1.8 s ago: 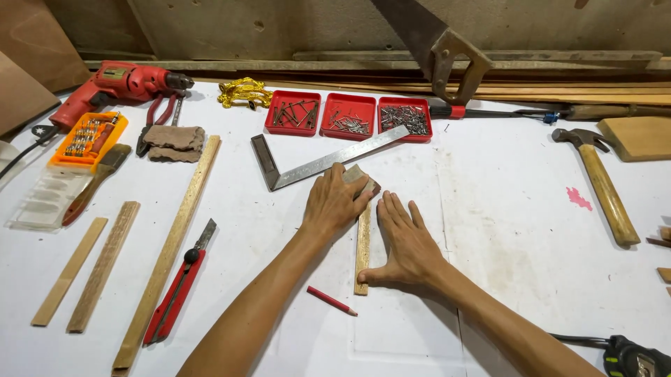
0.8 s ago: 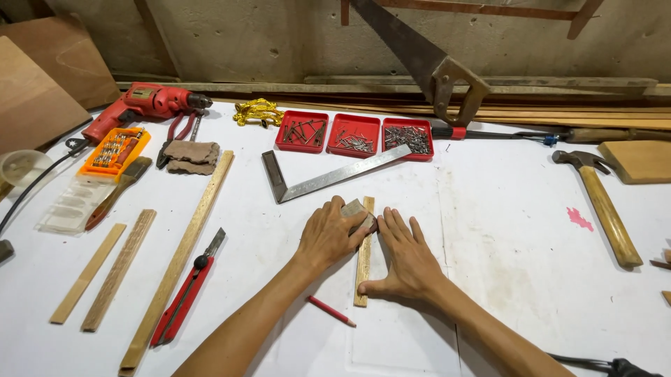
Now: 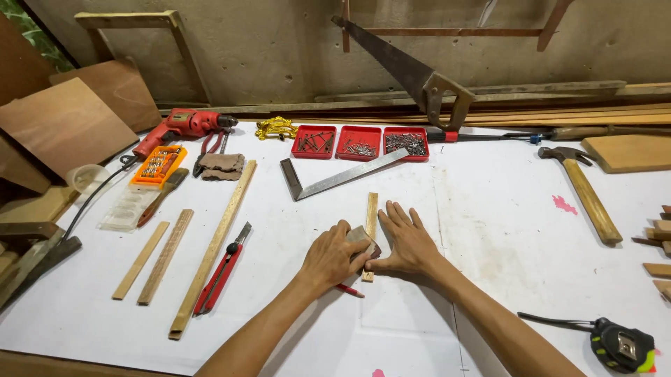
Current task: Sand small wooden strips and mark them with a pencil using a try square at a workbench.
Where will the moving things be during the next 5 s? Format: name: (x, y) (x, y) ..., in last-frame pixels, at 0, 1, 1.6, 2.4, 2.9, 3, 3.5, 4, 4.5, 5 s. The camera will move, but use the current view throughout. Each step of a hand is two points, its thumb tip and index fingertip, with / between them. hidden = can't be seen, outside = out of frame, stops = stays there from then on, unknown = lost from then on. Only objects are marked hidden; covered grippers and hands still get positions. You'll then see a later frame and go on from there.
folded sandpaper: (361, 242) (362, 206) (364, 230) (366, 199) (361, 238) (361, 231) (366, 183) (364, 225) (362, 224) (365, 191)
left hand: (367, 259)/(366, 247) (369, 219)/(368, 207) (374, 243)/(367, 233) (379, 209)/(373, 196) (370, 250)/(365, 238) (371, 243)/(366, 230) (377, 190)/(370, 182) (373, 237)/(371, 226) (369, 238)/(369, 225) (374, 200)/(372, 189)

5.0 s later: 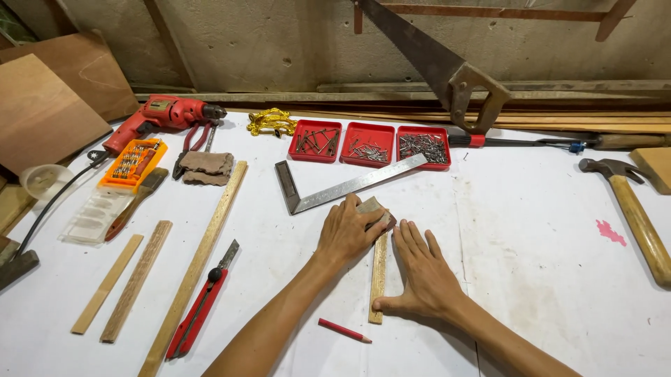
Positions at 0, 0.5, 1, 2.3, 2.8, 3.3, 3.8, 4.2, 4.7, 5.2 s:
folded sandpaper: (374, 215) (369, 262) (367, 280) (370, 284) (371, 278) (374, 252) (367, 270) (370, 229) (366, 281) (373, 250)
red pencil: (344, 331) (344, 331) (344, 331) (341, 355) (342, 348) stops
left hand: (385, 226)/(382, 212) (380, 284)/(378, 272) (378, 305)/(373, 289) (382, 304)/(374, 289) (384, 294)/(378, 278) (382, 258)/(378, 250) (377, 283)/(374, 268) (379, 238)/(379, 228) (376, 296)/(373, 279) (377, 251)/(374, 242)
right hand: (372, 311)/(402, 230) (374, 301)/(383, 237) (378, 330)/(378, 246) (380, 344)/(380, 251) (381, 320)/(379, 242) (376, 317)/(387, 230) (376, 320)/(384, 236) (375, 316)/(389, 226) (377, 327)/(378, 250) (367, 315)/(386, 229)

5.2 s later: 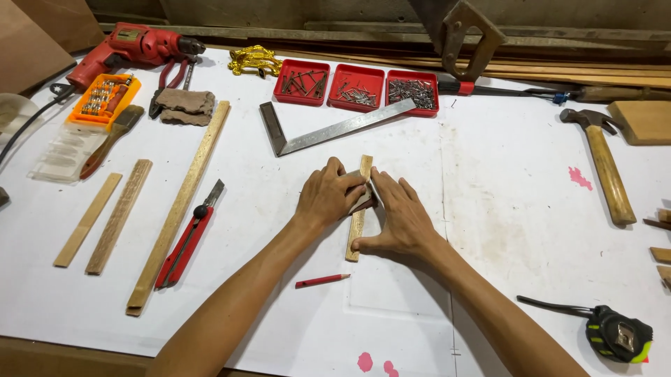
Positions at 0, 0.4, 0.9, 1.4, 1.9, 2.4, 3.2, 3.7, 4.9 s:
short wooden strip: (359, 209) (358, 210) (361, 207) (361, 205) (359, 202) (360, 208) (375, 207) (411, 217) (407, 226)
folded sandpaper: (360, 193) (357, 183) (347, 230) (353, 182) (353, 177) (341, 219) (317, 226) (317, 226) (331, 228)
left hand: (363, 192)/(361, 183) (364, 186)/(359, 180) (356, 240)/(354, 229) (362, 182)/(356, 174) (362, 177)/(355, 171) (344, 229)/(338, 219) (380, 200)/(371, 213) (410, 218)/(406, 217) (338, 264)/(334, 221)
right hand: (351, 250)/(374, 169) (351, 253)/(374, 171) (363, 255)/(370, 178) (359, 263)/(376, 168) (358, 260)/(375, 168) (356, 261)/(370, 184) (381, 220)/(376, 179) (407, 271)/(419, 190) (348, 242)/(329, 206)

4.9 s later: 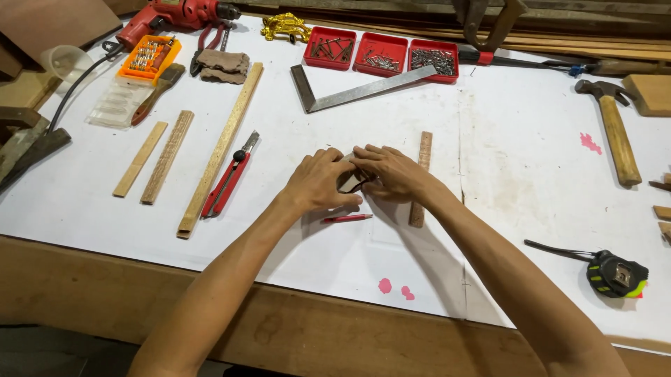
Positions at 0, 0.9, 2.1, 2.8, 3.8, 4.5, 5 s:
folded sandpaper: (350, 180) (404, 180) (401, 187) (416, 133) (411, 142) (408, 184) (415, 143)
left hand: (357, 206)/(354, 169) (409, 204)/(422, 186) (406, 209)/(417, 195) (425, 147)/(432, 133) (420, 160)/(426, 146) (419, 209)/(420, 195) (422, 161)/(429, 147)
right hand: (366, 191)/(350, 158) (421, 207)/(433, 150) (419, 217)/(434, 151) (420, 211)/(444, 145) (419, 211)/(441, 145) (419, 218)/(439, 150) (418, 215)/(445, 145)

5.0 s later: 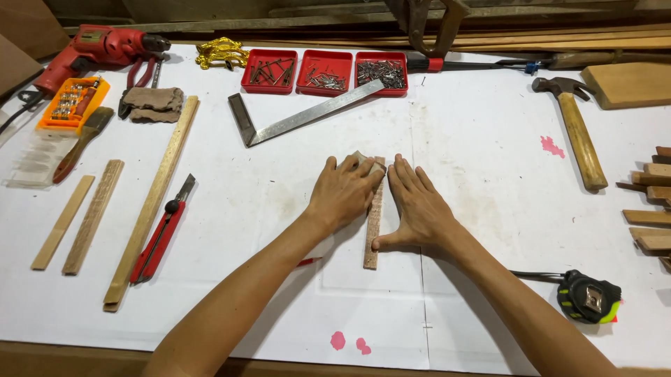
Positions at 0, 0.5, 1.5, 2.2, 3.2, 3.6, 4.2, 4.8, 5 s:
folded sandpaper: (364, 167) (364, 175) (364, 155) (354, 223) (360, 204) (363, 217) (366, 158) (361, 220) (363, 189)
left hand: (371, 189)/(377, 171) (371, 200)/(378, 183) (375, 173)/(379, 157) (368, 250)/(368, 229) (380, 245)/(367, 215) (379, 247)/(372, 225) (374, 178)/(379, 161) (375, 247)/(372, 228) (369, 215)/(375, 195)

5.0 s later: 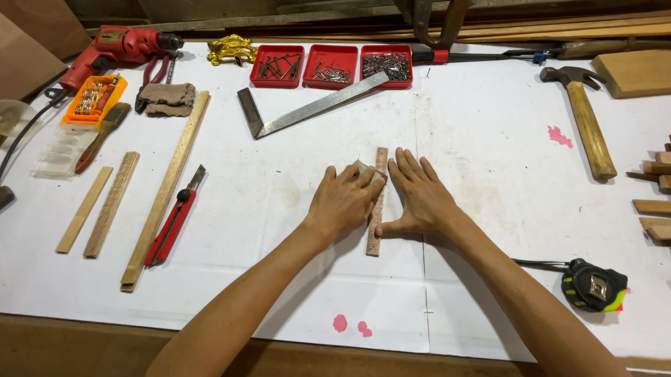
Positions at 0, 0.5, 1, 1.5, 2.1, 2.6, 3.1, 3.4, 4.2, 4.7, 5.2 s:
short wooden strip: (377, 201) (377, 201) (377, 201) (377, 201) (377, 201) (377, 201) (377, 201) (377, 201) (389, 197) (401, 187) (414, 170)
folded sandpaper: (365, 175) (358, 156) (330, 237) (350, 138) (345, 237) (360, 166) (362, 158) (351, 218) (333, 249) stops
left hand: (371, 200)/(377, 181) (373, 177)/(377, 162) (362, 239)/(365, 219) (375, 159)/(376, 148) (365, 239)/(370, 223) (371, 197)/(377, 179) (374, 188)/(382, 168) (359, 217)/(367, 201) (382, 219)/(375, 223) (367, 198)/(367, 205) (380, 182)/(383, 170)
right hand: (377, 240)/(394, 161) (378, 236)/(394, 159) (379, 239)/(391, 163) (377, 237)/(392, 160) (381, 239)/(394, 163) (376, 238)/(393, 156) (379, 231)/(395, 154) (376, 235)/(394, 168) (396, 244)/(408, 193) (422, 214)/(423, 186) (455, 179)/(448, 165)

